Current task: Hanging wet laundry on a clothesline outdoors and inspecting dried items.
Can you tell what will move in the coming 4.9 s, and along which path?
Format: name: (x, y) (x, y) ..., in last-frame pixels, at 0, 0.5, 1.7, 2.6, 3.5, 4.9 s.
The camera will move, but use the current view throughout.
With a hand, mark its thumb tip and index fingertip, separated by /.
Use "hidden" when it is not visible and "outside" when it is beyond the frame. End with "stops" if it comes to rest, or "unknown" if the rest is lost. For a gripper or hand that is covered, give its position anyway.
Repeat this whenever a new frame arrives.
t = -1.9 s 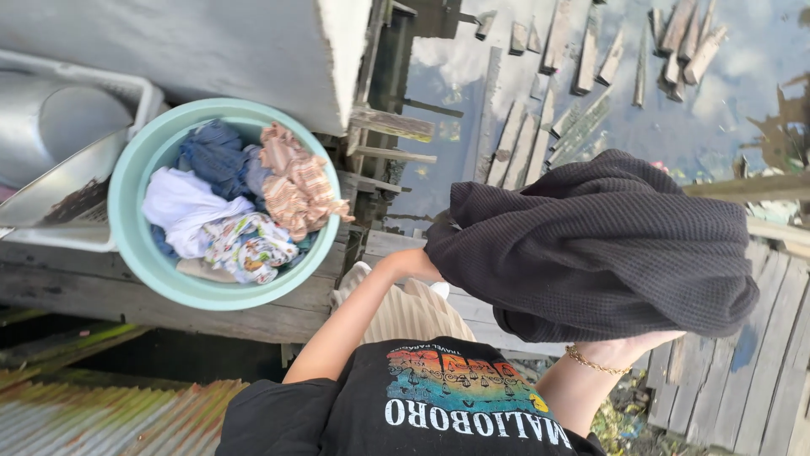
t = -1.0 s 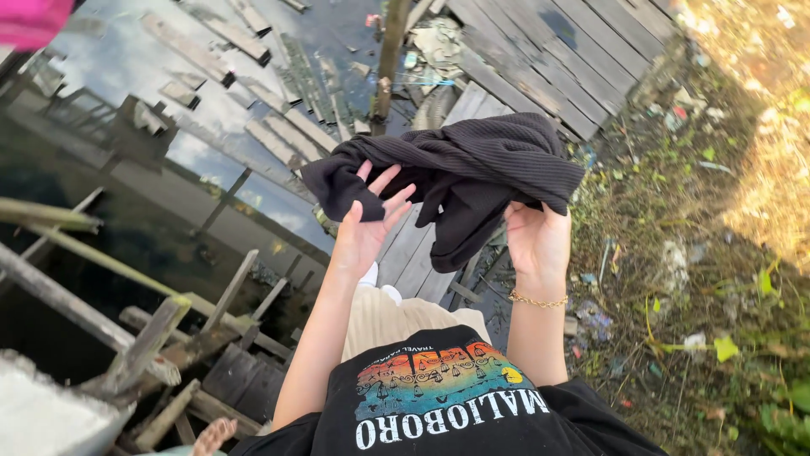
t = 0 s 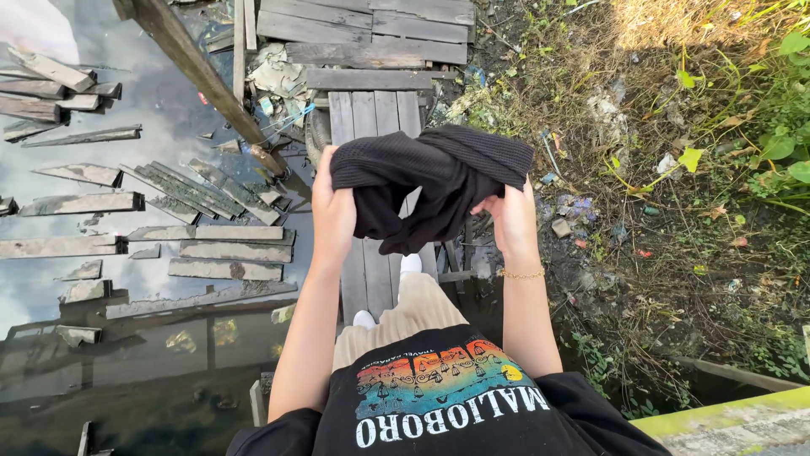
black waffle-knit shirt: (430, 177) (441, 92) outside outside outside outside
left hand: (351, 167)/(355, 156) (358, 47)/(358, 32) outside outside outside outside
right hand: (509, 167)/(494, 160) (555, 92)/(537, 94) outside outside outside outside

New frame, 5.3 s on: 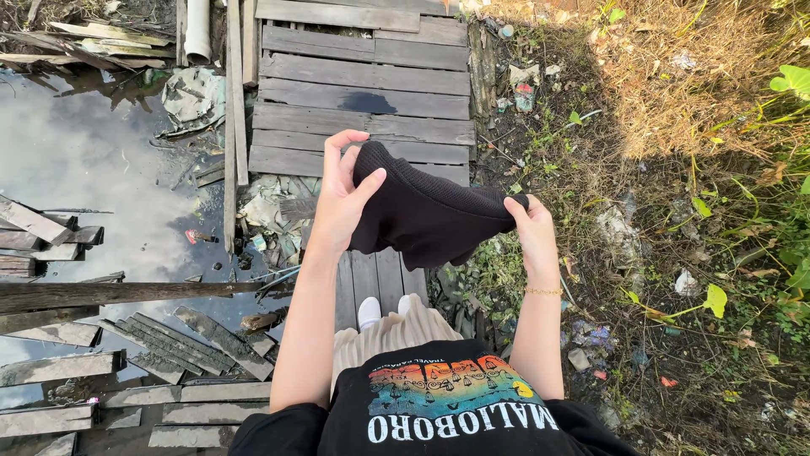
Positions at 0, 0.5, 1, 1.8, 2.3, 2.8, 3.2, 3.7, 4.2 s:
black waffle-knit shirt: (428, 215) (419, 218) (407, 216) (460, 207) (410, 221) (398, 213) (422, 174) (465, 92) (475, 4)
left hand: (384, 174)/(364, 137) (423, 186)/(418, 147) (401, 203)/(399, 153) (397, 235)/(392, 225) (403, 209)/(395, 199) (378, 212)/(366, 196) (366, 176)/(380, 153) (422, 87)/(419, 82) (434, 1)/outside
right hand: (511, 199)/(508, 203) (447, 215)/(453, 193) (411, 195)/(408, 181) (527, 157)/(524, 156) (430, 211)/(444, 162) (422, 194)/(418, 180) (453, 157)/(455, 145) (505, 68)/(504, 60) outside

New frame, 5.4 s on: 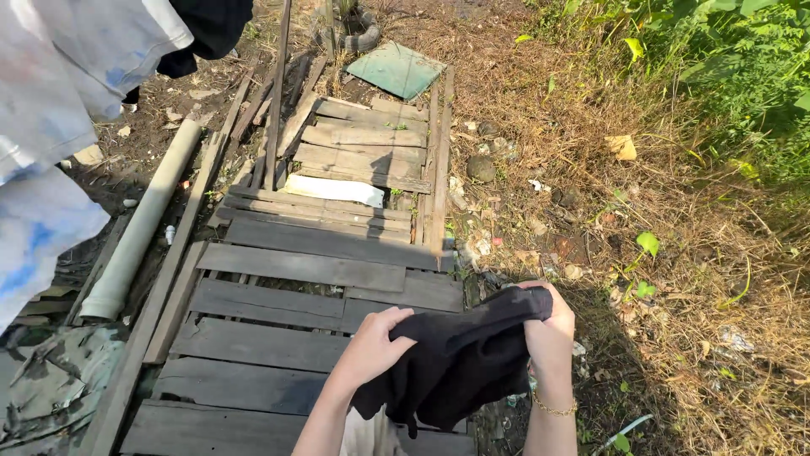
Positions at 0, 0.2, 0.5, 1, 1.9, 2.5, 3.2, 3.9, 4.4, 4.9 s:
black waffle-knit shirt: (456, 355) (452, 267) (460, 177) (441, 88) (383, 15) outside outside outside outside outside
left hand: (413, 337)/(416, 320) (416, 250)/(420, 245) (430, 153)/(434, 153) (361, 73)/(366, 75) (305, 18)/(316, 43) (281, 7)/(272, 5) outside outside outside outside
right hand: (517, 308)/(514, 289) (501, 223)/(502, 213) (495, 158)/(500, 146) (509, 59)/(504, 70) outside outside outside outside outside outside

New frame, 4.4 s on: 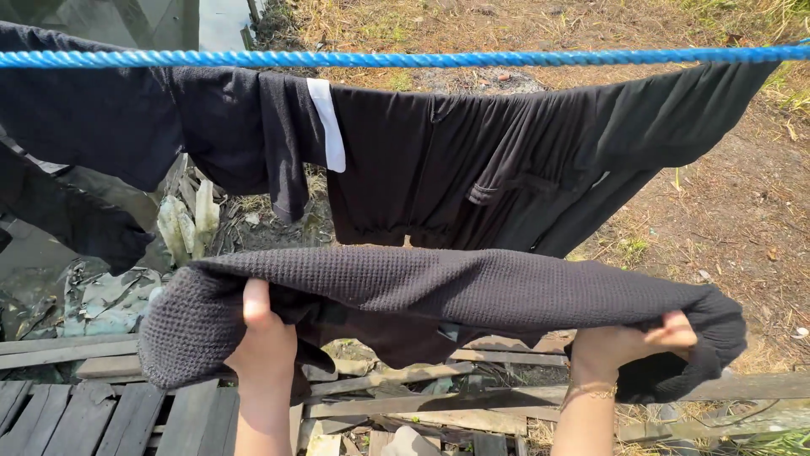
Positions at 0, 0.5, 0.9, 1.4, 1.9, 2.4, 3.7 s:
black waffle-knit shirt: (437, 298) (411, 312) (429, 319) (443, 280) (434, 176) (424, 203) (431, 251)
left hand: (277, 294)/(255, 277) (224, 297)/(216, 247) (292, 289)/(286, 249) (274, 260)/(253, 222) (172, 97)/(212, 60) (295, 139)/(261, 90) (423, 241)/(419, 184)
right hand: (609, 259)/(640, 285) (585, 301)/(600, 300) (588, 327)/(601, 295) (606, 282)/(622, 256) unknown

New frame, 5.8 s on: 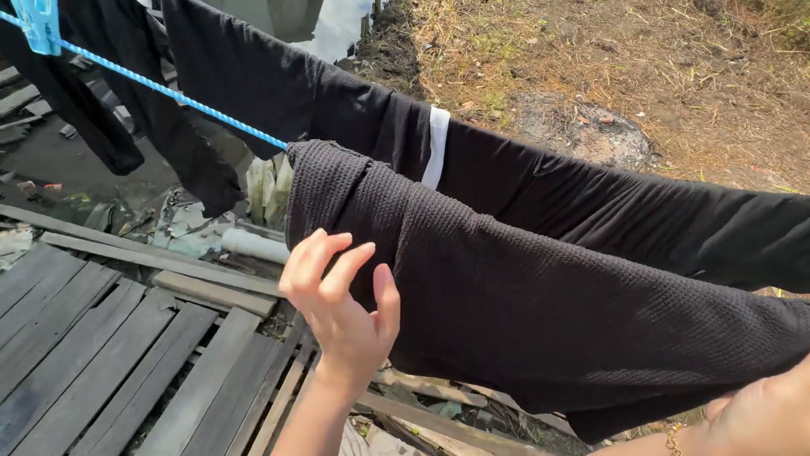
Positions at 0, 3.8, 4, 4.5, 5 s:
black waffle-knit shirt: (532, 310) (522, 357) (498, 340) (475, 340) (489, 346)
left hand: (405, 266)/(388, 236) (287, 226)/(300, 208) (177, 169)/(210, 184) (151, 159)/(173, 194) unknown

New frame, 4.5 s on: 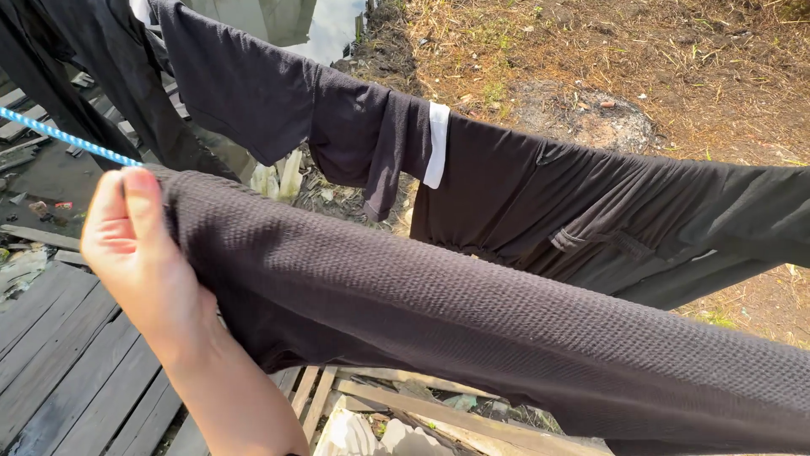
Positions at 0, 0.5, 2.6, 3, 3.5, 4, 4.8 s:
black waffle-knit shirt: (481, 336) (496, 340) (516, 271) (516, 271) hidden hidden hidden

